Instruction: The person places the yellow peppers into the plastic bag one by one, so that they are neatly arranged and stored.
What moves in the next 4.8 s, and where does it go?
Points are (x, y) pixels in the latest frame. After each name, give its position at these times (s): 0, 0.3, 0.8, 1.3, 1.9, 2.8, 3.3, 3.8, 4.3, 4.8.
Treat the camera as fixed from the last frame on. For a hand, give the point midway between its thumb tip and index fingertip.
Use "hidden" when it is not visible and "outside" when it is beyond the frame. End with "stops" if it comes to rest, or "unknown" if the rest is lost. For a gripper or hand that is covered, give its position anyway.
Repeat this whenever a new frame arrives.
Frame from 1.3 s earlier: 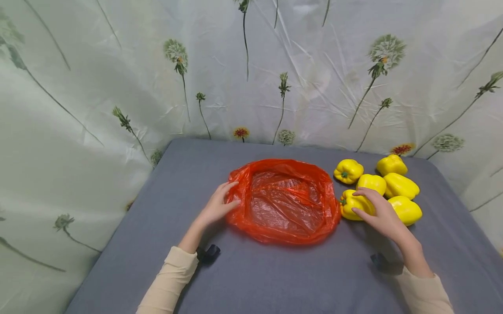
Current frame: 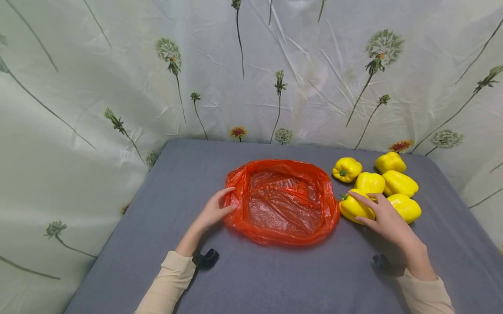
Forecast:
yellow bell pepper: (357, 208) (357, 206) (356, 202) (354, 198) (347, 196) (336, 187) (314, 184) (298, 182) (283, 181) (274, 181)
right hand: (353, 208) (354, 206) (358, 199) (358, 193) (355, 191) (344, 182) (321, 176) (303, 174) (287, 172) (277, 172)

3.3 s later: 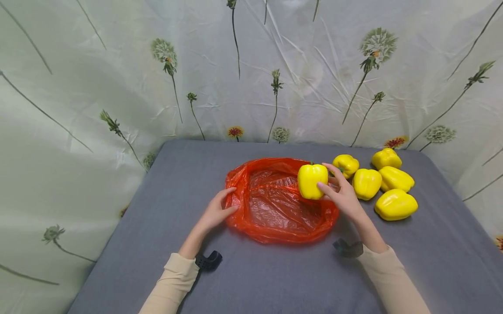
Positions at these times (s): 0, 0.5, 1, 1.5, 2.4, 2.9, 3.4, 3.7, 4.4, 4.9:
yellow bell pepper: (313, 181) (297, 180) (281, 179) (273, 179) (262, 179) stops
right hand: (319, 173) (301, 172) (285, 170) (275, 171) (264, 171) (263, 177) (264, 177) (266, 177) (285, 179) (308, 177)

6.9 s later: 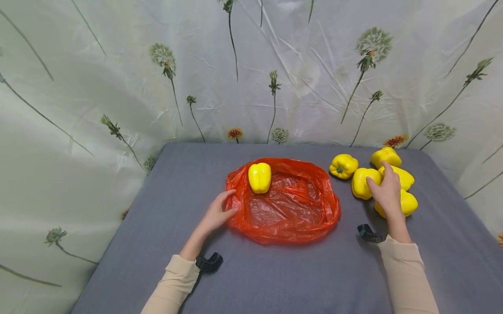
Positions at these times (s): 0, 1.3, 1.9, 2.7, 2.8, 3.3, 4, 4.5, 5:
yellow bell pepper: (365, 183) (356, 183) (352, 184) (354, 178) (355, 177) (348, 172) (332, 170) (314, 178) (295, 183)
right hand: (377, 169) (359, 177) (354, 177) (358, 171) (359, 170) (353, 167) (338, 166) (320, 172) (298, 176)

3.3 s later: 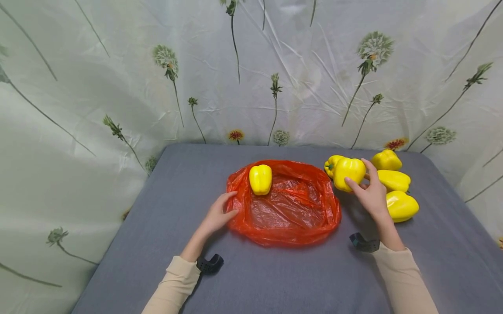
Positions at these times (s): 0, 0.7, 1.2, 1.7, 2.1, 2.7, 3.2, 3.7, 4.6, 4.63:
yellow bell pepper: (349, 174) (333, 173) (315, 180) (297, 184) (290, 183) (285, 183) stops
right hand: (354, 169) (339, 168) (321, 174) (299, 178) (292, 177) (286, 178) (286, 181) (287, 182) (321, 165) (323, 164)

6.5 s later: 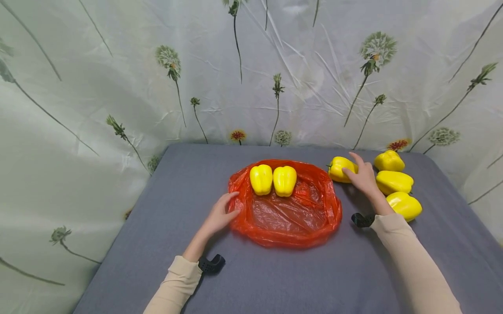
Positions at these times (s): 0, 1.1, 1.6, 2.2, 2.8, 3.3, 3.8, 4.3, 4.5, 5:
yellow bell pepper: (343, 169) (343, 178) (346, 180) (347, 177) (344, 170) (335, 172) (319, 184) (311, 191) (310, 190) (310, 186)
right hand: (347, 161) (344, 173) (350, 174) (353, 170) (351, 166) (342, 167) (323, 177) (314, 185) (313, 184) (312, 181)

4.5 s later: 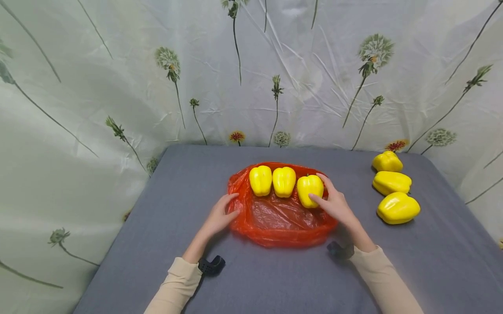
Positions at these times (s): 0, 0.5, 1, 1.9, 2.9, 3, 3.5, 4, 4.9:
right hand: (312, 185) (312, 182) (311, 188) (311, 186) (311, 187) (311, 188) (325, 187) (349, 187) (391, 198)

